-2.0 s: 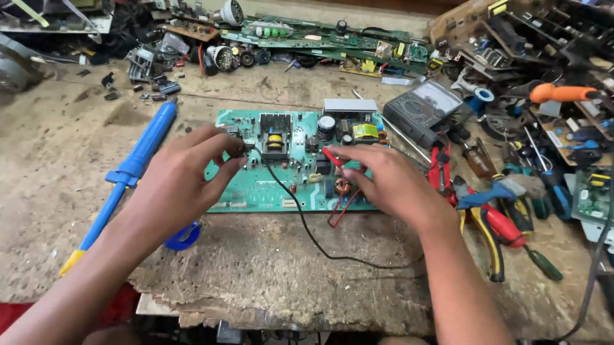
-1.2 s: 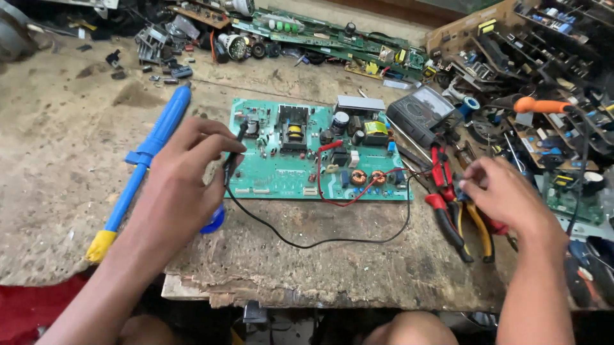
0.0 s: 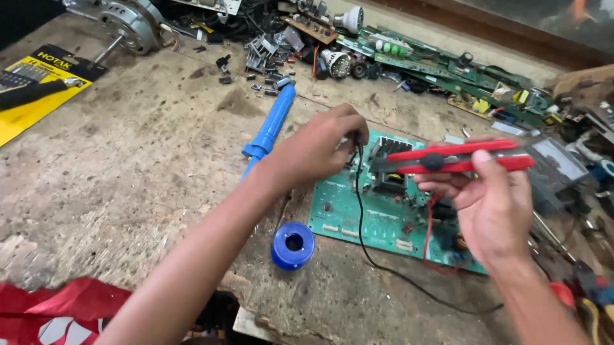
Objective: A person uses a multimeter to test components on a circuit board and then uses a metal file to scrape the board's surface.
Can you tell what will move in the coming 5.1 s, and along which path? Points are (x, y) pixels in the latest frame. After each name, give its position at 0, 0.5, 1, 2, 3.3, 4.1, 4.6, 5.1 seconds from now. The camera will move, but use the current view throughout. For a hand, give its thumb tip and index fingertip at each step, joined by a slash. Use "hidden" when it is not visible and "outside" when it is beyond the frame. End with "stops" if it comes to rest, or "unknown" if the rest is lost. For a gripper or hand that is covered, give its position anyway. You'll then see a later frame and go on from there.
black multimeter probe: (356, 146) (336, 160) stops
red utility knife: (453, 158) (423, 202) (420, 202) (421, 203) (417, 205) (423, 203) (426, 200) (429, 203)
left hand: (346, 145)/(362, 147) (310, 164)/(342, 162) (310, 166)/(337, 168) (319, 177)/(333, 170) stops
right hand: (473, 154)/(449, 158) (420, 184)/(421, 186) (416, 184)/(416, 187) (416, 187)/(419, 191) (414, 190)/(416, 195) (419, 187)/(420, 192) (425, 185)/(424, 190) (426, 186)/(426, 190)

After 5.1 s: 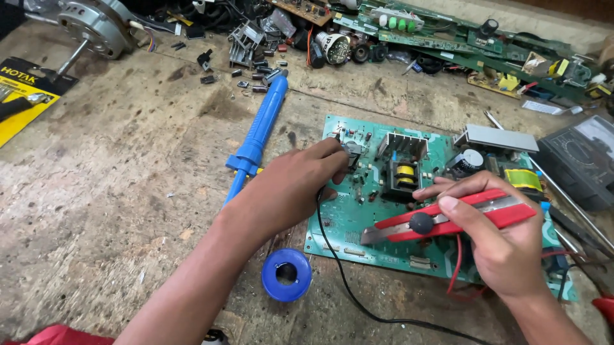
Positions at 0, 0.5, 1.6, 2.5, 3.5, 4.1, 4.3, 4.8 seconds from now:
red utility knife: (449, 218) (451, 213) (439, 217) (435, 220) (447, 216) (446, 217) (438, 220) (434, 223)
right hand: (444, 199)/(445, 204) (448, 195)/(447, 197) (435, 199)/(437, 203) (430, 202)/(435, 206) (443, 197)/(445, 201) (441, 200)/(443, 204) (434, 202)/(439, 206) (431, 205)/(432, 210)

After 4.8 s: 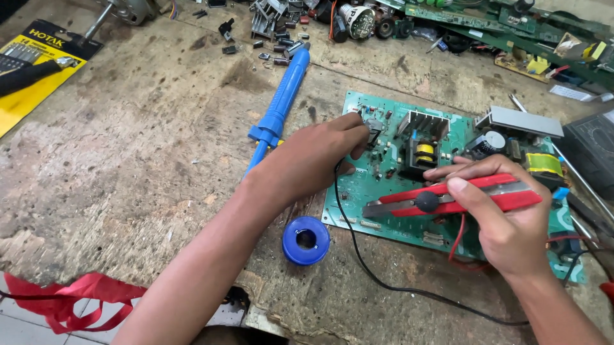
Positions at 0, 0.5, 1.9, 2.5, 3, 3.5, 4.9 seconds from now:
red utility knife: (454, 196) (455, 198) (470, 192) (470, 192) (464, 193) (463, 195) (459, 197)
left hand: (343, 169)/(350, 157) (347, 177)/(351, 158) stops
right hand: (452, 179)/(453, 184) (453, 182)/(456, 186) (468, 173)/(470, 179) (469, 173)/(469, 179) (460, 177)/(465, 181) (460, 177)/(462, 182) (457, 179)/(459, 184)

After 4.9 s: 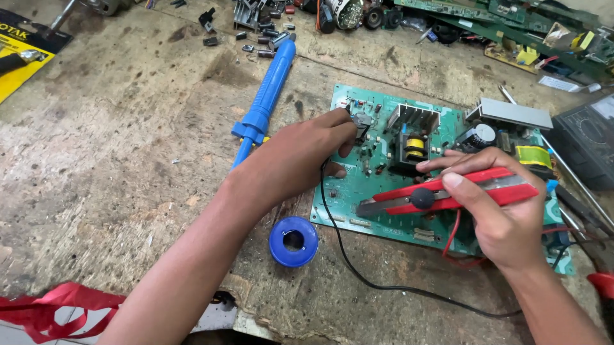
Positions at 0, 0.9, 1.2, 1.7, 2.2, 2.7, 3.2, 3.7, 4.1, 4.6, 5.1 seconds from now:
red utility knife: (449, 194) (447, 191) (446, 194) (447, 193) (453, 191) (454, 194) (459, 187) (461, 191) (463, 191) (451, 191) (439, 192)
right hand: (447, 176)/(449, 180) (446, 173)/(451, 178) (442, 175)/(447, 179) (445, 173)/(446, 178) (449, 172)/(454, 176) (448, 175)/(452, 178) (454, 168)/(458, 171) (456, 172)/(460, 176) (458, 174)/(458, 178) (448, 171)/(453, 177) (440, 172)/(442, 175)

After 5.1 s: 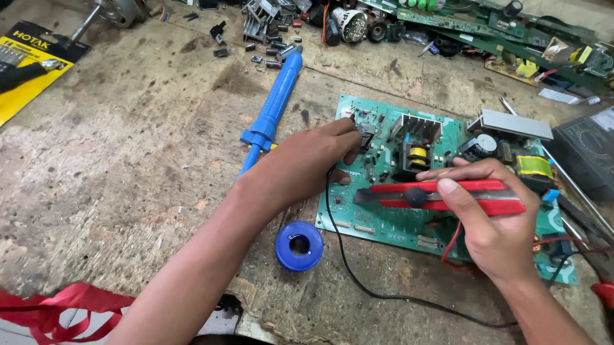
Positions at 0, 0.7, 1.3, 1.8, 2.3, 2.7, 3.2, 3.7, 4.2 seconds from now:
green circuit board: (436, 182) (436, 182) (436, 182) (431, 180) (427, 174) (421, 166) (453, 140) (472, 145) (485, 140)
black multimeter probe: (341, 144) (340, 143) (495, 112) outside hidden hidden hidden hidden hidden
red multimeter probe: hidden hidden (447, 189) (447, 189) (447, 189) (431, 200) outside hidden hidden
red utility knife: (441, 197) (437, 199) (548, 188) outside outside outside stops
left hand: (342, 181)/(343, 164) (340, 182)/(343, 164) (441, 157)/(514, 128) (451, 208)/(448, 113) (421, 190)/(430, 120) (418, 192)/(426, 122) (416, 167)/(475, 101) (446, 170)/(486, 125) (503, 146)/(534, 97)
right hand: (442, 179)/(445, 182) (440, 185)/(438, 183) (534, 197)/(519, 153) outside outside (466, 211)/(469, 200) outside (395, 267)/(369, 188) (222, 205)/(212, 185)

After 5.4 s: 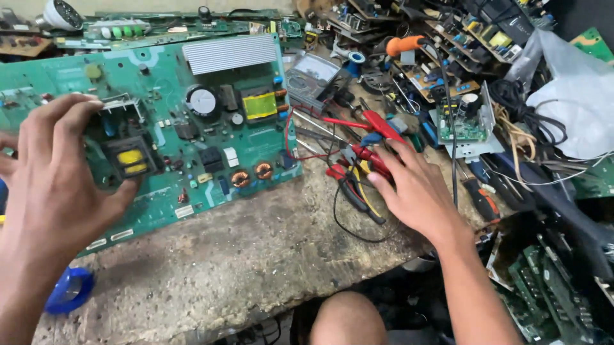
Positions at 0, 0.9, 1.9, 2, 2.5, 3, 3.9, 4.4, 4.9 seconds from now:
green circuit board: (153, 139) (142, 140) (164, 138) (163, 136) (163, 135) (164, 135) (145, 142) (137, 144) (133, 144)
yellow-handled pliers: (365, 180) (365, 180) (361, 188) (354, 190) (346, 194) stops
red and black pliers: (347, 182) (347, 182) (347, 182) (347, 182) (347, 182) (359, 176) (366, 183) (370, 186) (370, 186)
flat metal file: (315, 135) (315, 135) (315, 135) (315, 135) (315, 135) (315, 135) (311, 137) (329, 124) (325, 132)
left hand: (128, 183)/(93, 104) (128, 189)/(83, 103) (138, 175)/(105, 109) (141, 175)/(108, 108) unknown
right hand: (373, 176)/(375, 147) (399, 137)/(394, 140) (391, 223)/(384, 198) (385, 227)/(374, 209) (386, 201)/(394, 173) (383, 197)/(379, 191) (328, 144)/(334, 141) (349, 134)/(355, 127) (363, 158)/(357, 157)

